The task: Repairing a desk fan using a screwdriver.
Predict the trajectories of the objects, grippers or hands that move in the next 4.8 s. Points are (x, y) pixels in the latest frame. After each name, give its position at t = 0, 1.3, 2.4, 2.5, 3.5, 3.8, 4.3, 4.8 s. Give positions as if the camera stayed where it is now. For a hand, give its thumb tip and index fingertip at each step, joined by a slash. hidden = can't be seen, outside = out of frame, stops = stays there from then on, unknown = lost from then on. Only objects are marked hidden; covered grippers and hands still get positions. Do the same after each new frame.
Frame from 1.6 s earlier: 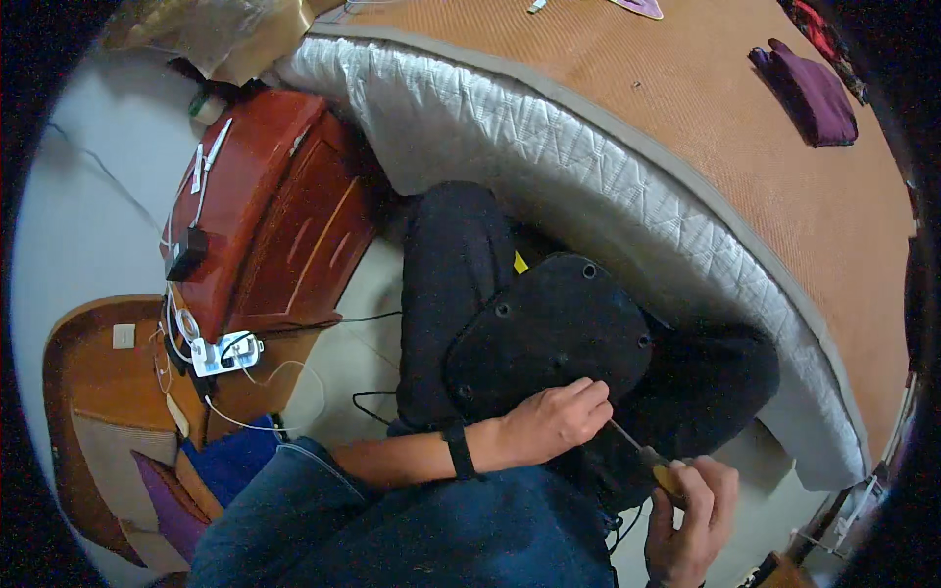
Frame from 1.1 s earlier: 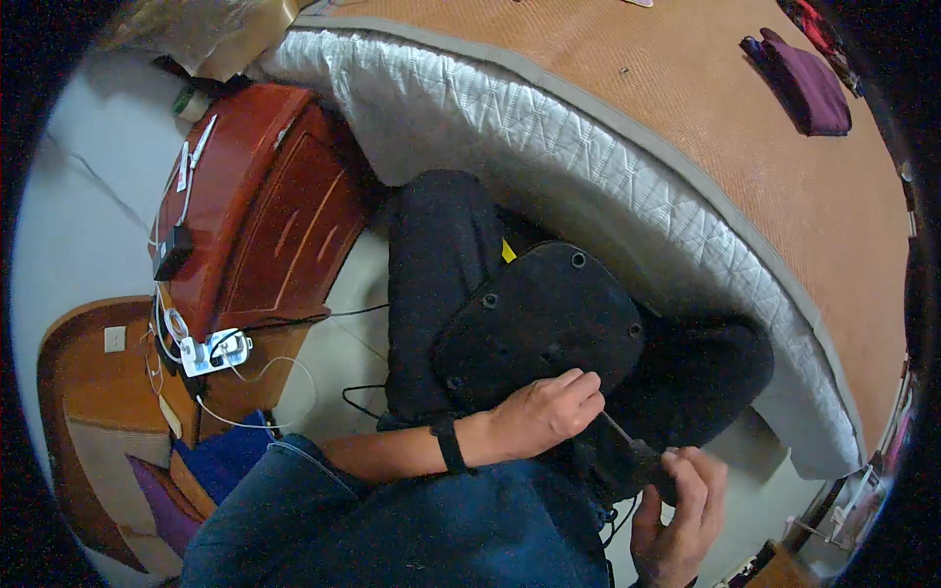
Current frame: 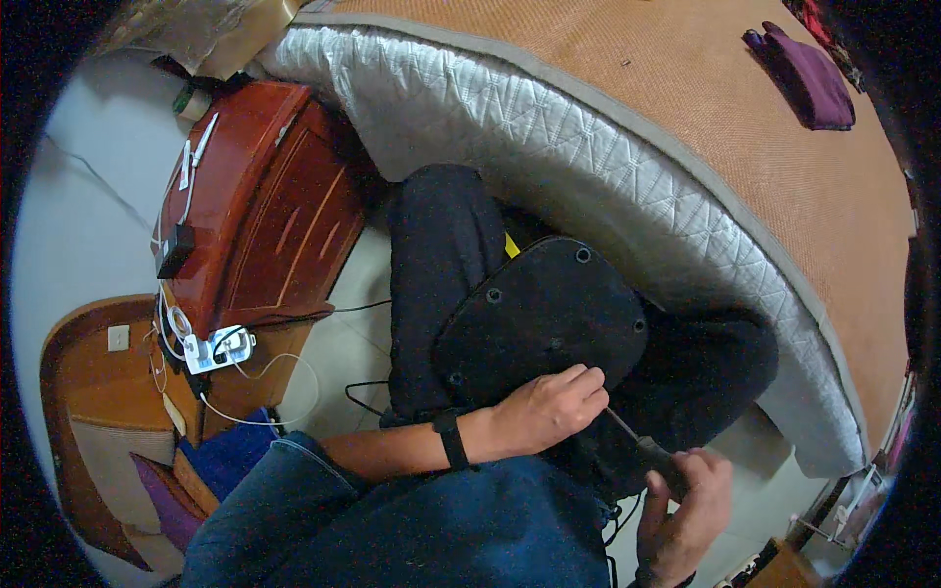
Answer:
right hand: (653, 474)/(684, 448) (638, 481)/(664, 457) (630, 485)/(666, 457) (643, 483)/(679, 454) (630, 494)/(656, 462) (611, 499)/(670, 454) (648, 479)/(684, 450) (647, 482)/(681, 454)

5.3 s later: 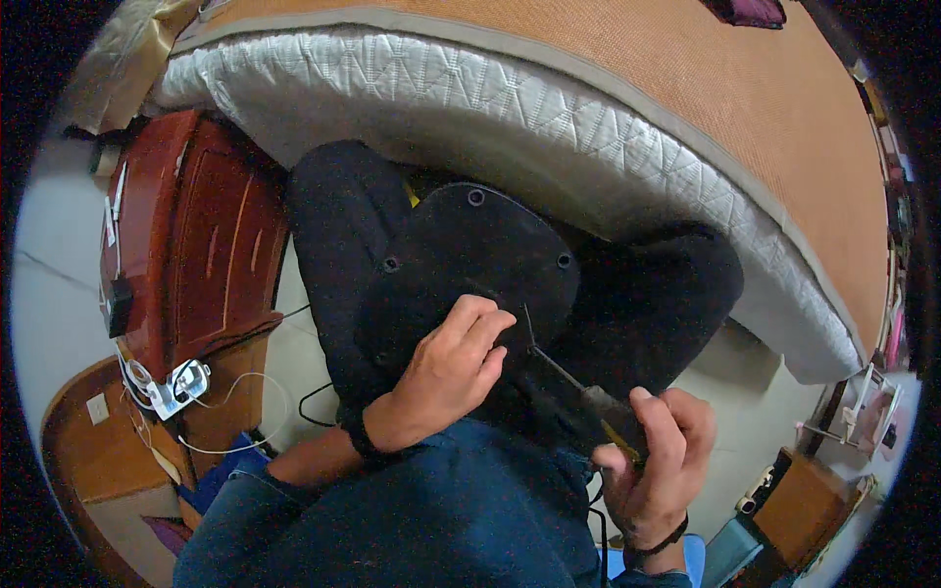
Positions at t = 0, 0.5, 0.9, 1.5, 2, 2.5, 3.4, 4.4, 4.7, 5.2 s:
black and yellow screwdriver: (594, 397) (579, 407) (590, 401) (595, 406) (636, 421) hidden hidden hidden hidden hidden
black desk fan with yellow trim: (466, 287) (467, 287) (467, 287) (470, 290) (471, 293) (452, 289) (410, 266) (436, 348) (448, 403) (470, 421)
left hand: (500, 351)/(510, 319) (531, 365)/(537, 350) (531, 359)/(536, 345) (442, 296)/(446, 262) (409, 269)/(396, 220) (392, 239)/(408, 245) (343, 213)/(369, 223) (350, 315)/(374, 310) (371, 379)/(399, 373) (397, 397)/(427, 385)
right hand: (580, 448)/(635, 406) (577, 464)/(594, 441) (580, 452)/(628, 432) (577, 453)/(621, 424) (645, 463)/(698, 437) (618, 393)/(623, 380) (569, 374)/(574, 358) (557, 459)/(563, 443) (555, 453)/(562, 437) (587, 448)/(596, 433)

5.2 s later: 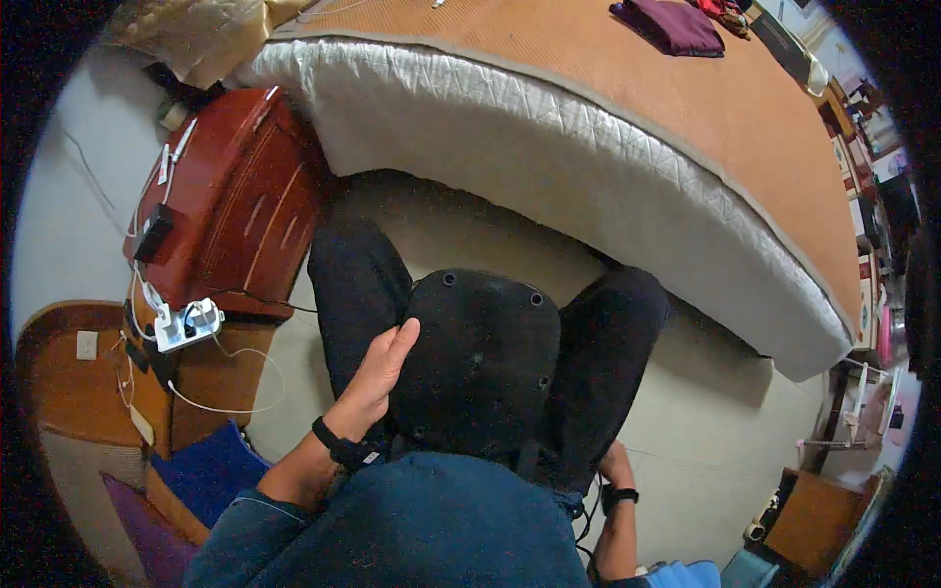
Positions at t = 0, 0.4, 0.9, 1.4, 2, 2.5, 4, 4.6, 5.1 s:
black and yellow screwdriver: hidden (685, 459) (630, 428) (624, 407) (603, 396) (580, 396) (557, 401) stops
black desk fan with yellow trim: (476, 357) (469, 357) (468, 362) (456, 352) (455, 354) (460, 354) stops
left hand: (413, 319)/(437, 329) (405, 323)/(428, 328) (416, 365)/(392, 325) (491, 401)/(501, 380) (513, 420)/(525, 383) (518, 426)/(527, 380) stops
right hand: (585, 447)/(593, 435) (728, 431)/(728, 419) (706, 447)/(685, 424) (715, 422)/(701, 424) (672, 425)/(660, 421) (635, 433)/(631, 418) (582, 451)/(572, 442) (583, 460)/(582, 445) (588, 458)/(577, 453)

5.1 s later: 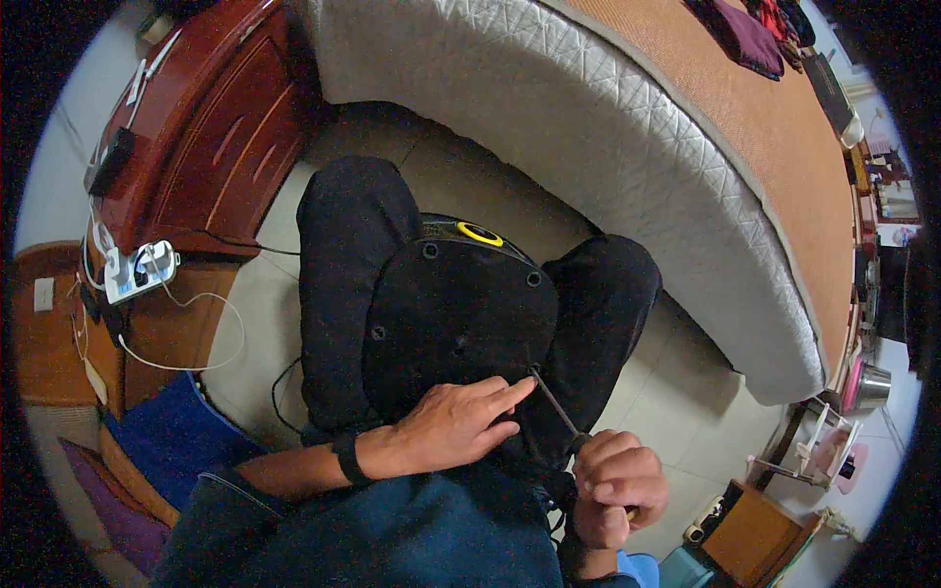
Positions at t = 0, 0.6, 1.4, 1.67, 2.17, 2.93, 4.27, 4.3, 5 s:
black and yellow screwdriver: (581, 441) (578, 443) (558, 429) (562, 438) (576, 435) (573, 434) (573, 435) (576, 435) (586, 432)
left hand: (514, 431)/(534, 379) (516, 432)/(534, 378) (531, 385)/(542, 375) (533, 386)/(543, 375) (534, 384)/(542, 375) (522, 383)/(535, 355) (512, 419)/(528, 383) stops
right hand: (604, 502)/(593, 494) (603, 519)/(598, 484) (557, 471)/(572, 445) (562, 477)/(567, 464) (553, 483)/(601, 456) (565, 481)/(593, 473) (574, 481)/(603, 466) (574, 482)/(605, 465) (581, 493)/(628, 467)

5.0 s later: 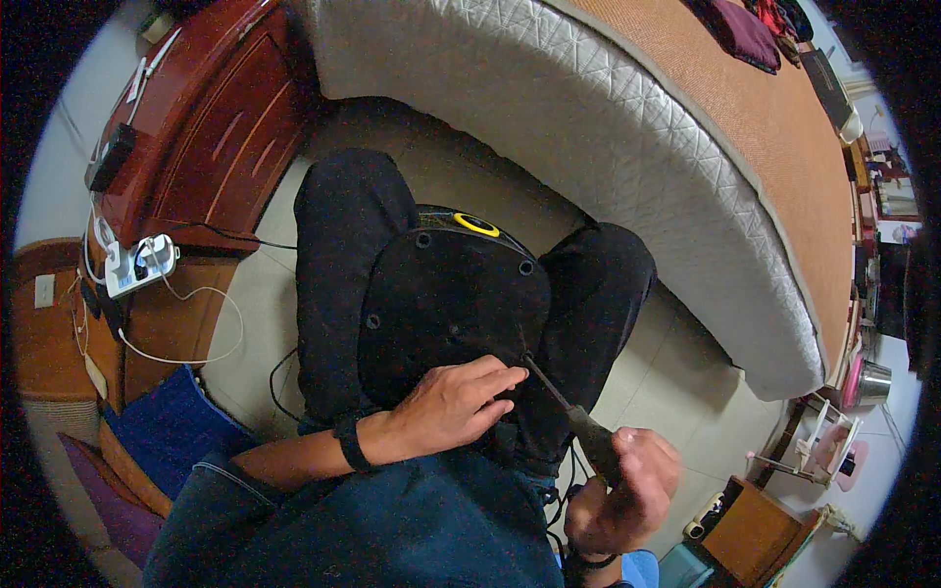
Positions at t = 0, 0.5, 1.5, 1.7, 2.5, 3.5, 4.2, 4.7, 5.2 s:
left hand: (509, 407)/(523, 373) (510, 406)/(523, 372) (530, 381)/(540, 366) (531, 375)/(539, 362) (519, 370)/(529, 346) stops
right hand: (575, 481)/(622, 453) (579, 479)/(614, 454) (560, 463)/(610, 443) (562, 452)/(620, 427) (586, 445)/(633, 429) (564, 463)/(607, 435) (567, 463)/(592, 451) (579, 463)/(611, 449) (575, 460)/(617, 444)

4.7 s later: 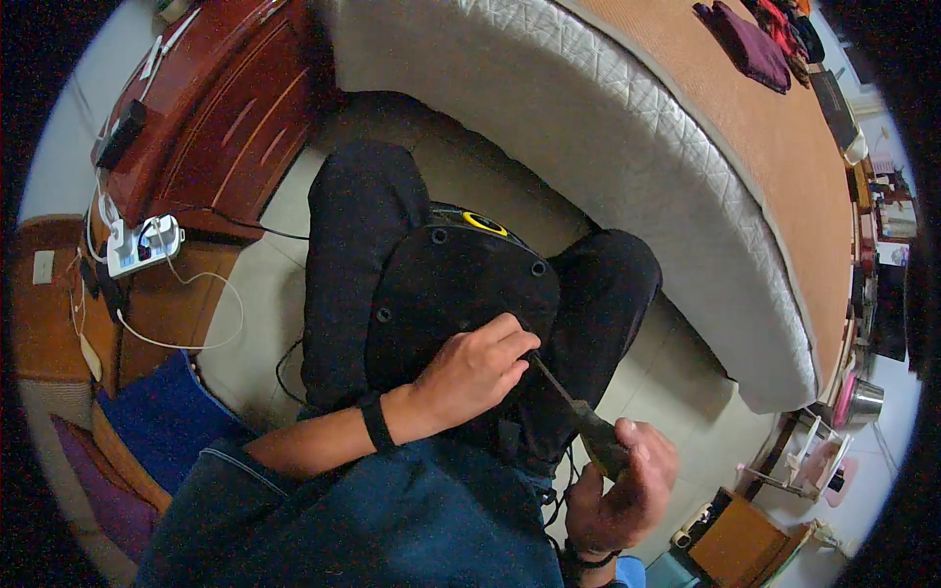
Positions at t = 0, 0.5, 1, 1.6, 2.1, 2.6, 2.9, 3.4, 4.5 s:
black and yellow screwdriver: (582, 413) (583, 411) (580, 415) (573, 421) (573, 417) (578, 411) (571, 405) (578, 409) (593, 429)
left hand: (525, 366)/(535, 344) (523, 365)/(534, 344) (524, 368)/(535, 344) (538, 371)/(540, 364) (532, 368)/(542, 356) (530, 364)/(530, 362) (531, 364)/(534, 353) (524, 361)/(533, 344) (520, 362)/(526, 355)
right hand: (584, 462)/(619, 447) (580, 458)/(624, 443) (578, 464)/(625, 440) (547, 469)/(607, 450) (583, 450)/(608, 433) (577, 455)/(625, 435) (581, 457)/(621, 440) (598, 458)/(632, 441) (623, 487)/(672, 471)

